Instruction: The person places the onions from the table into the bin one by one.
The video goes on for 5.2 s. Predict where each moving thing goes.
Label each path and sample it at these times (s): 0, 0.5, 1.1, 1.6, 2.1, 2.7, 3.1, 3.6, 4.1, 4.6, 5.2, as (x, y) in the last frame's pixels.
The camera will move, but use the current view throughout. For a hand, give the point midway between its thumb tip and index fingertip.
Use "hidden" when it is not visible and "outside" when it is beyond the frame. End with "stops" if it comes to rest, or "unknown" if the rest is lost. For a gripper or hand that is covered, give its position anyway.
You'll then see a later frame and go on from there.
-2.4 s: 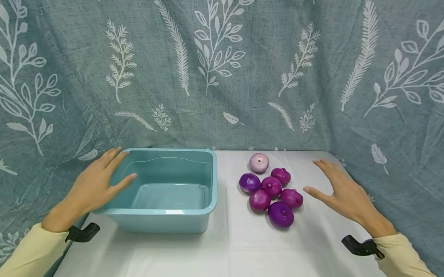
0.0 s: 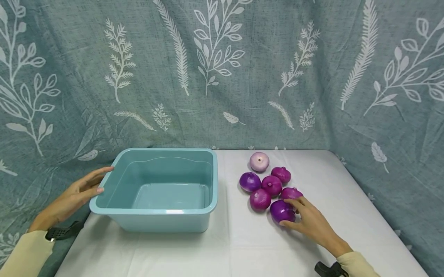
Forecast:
violet onion with pale underside: (282, 212) (282, 213) (283, 208) (279, 198) (266, 190) (247, 182) (232, 177) (219, 174) (205, 174) (167, 206) (167, 206)
right hand: (284, 209) (285, 209) (286, 206) (282, 196) (271, 188) (254, 182) (241, 176) (228, 173) (215, 172) (216, 177) (259, 180)

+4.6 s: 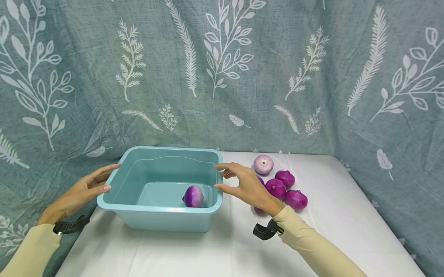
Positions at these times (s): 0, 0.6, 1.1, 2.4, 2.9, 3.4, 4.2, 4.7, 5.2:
magenta onion: (296, 200) (296, 200) (296, 200) (297, 200) (298, 199) (300, 198) (294, 190) (285, 184) (274, 180)
right hand: (222, 177) (264, 182) (290, 190) (299, 197) (300, 196) (302, 195) (297, 188) (288, 183) (278, 180)

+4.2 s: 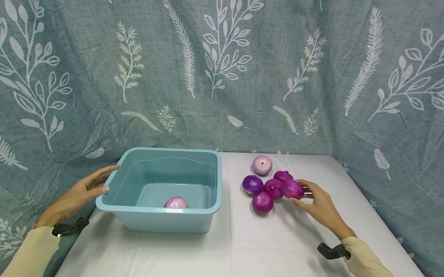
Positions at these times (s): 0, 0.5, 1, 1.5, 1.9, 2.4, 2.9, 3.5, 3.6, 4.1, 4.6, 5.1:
magenta onion: (292, 190) (283, 184) (272, 181) (259, 176) (249, 173) (236, 169) (224, 169) (206, 176) (202, 194) stops
right hand: (295, 188) (286, 183) (276, 180) (265, 177) (255, 174) (242, 170) (231, 170) (221, 173) (223, 173) (257, 176) (284, 184) (279, 187)

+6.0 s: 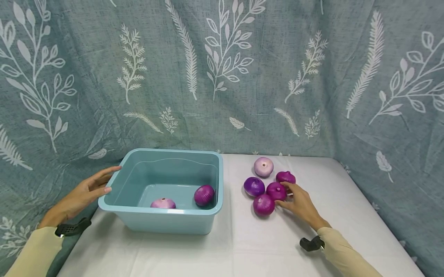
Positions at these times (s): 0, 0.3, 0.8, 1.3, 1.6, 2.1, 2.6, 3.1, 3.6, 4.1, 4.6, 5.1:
magenta onion: (276, 192) (279, 192) (283, 188) (281, 185) (276, 183) (266, 180) (252, 176) (240, 171) (232, 168) (218, 168) (183, 206) (183, 206)
right hand: (280, 190) (283, 190) (287, 187) (285, 183) (281, 181) (272, 179) (258, 176) (246, 172) (239, 168) (226, 167) (233, 173) (269, 174)

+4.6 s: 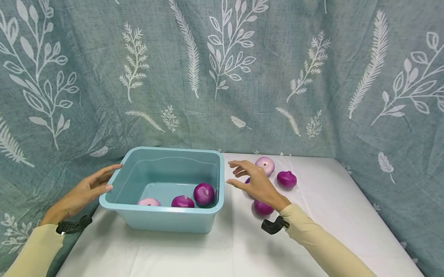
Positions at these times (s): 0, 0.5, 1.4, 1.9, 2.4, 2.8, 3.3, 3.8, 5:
magenta onion: (287, 179) (287, 179) (287, 179) (290, 179) (290, 180) (291, 180) (290, 178) (285, 175) (268, 171)
right hand: (234, 172) (271, 173) (291, 173) (290, 176) (290, 177) (291, 177) (290, 175) (286, 173) (270, 169)

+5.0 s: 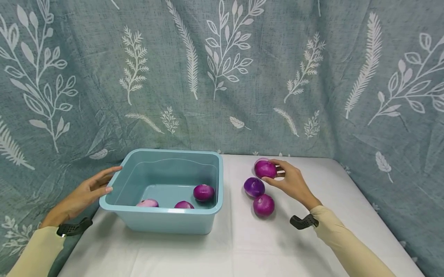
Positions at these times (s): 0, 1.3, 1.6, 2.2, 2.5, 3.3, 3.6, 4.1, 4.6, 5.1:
magenta onion: (266, 170) (237, 168) (232, 168) (220, 170) (216, 173) (190, 207) stops
right hand: (269, 169) (241, 168) (237, 168) (227, 170) (224, 172) (254, 184) (268, 193) (266, 200) stops

